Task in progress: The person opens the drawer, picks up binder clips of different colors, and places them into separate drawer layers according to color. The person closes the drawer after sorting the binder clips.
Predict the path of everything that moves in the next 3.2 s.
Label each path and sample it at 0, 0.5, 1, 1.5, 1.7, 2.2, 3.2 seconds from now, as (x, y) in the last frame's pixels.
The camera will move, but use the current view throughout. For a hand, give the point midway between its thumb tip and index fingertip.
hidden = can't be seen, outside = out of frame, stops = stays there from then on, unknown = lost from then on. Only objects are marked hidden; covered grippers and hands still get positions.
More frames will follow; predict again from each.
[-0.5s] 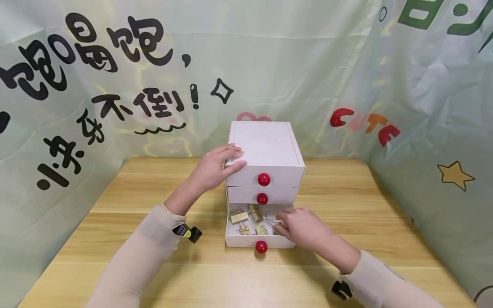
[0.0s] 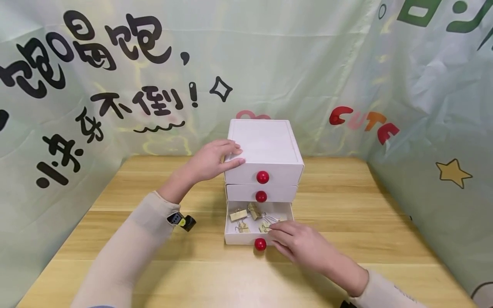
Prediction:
white drawer with red knob holding gold binder clips: (260, 225) (260, 225) (260, 225) (261, 221) (261, 220) (260, 213) hidden
right hand: (273, 242) (266, 254) (263, 251) (265, 244) (266, 241) (263, 231) unknown

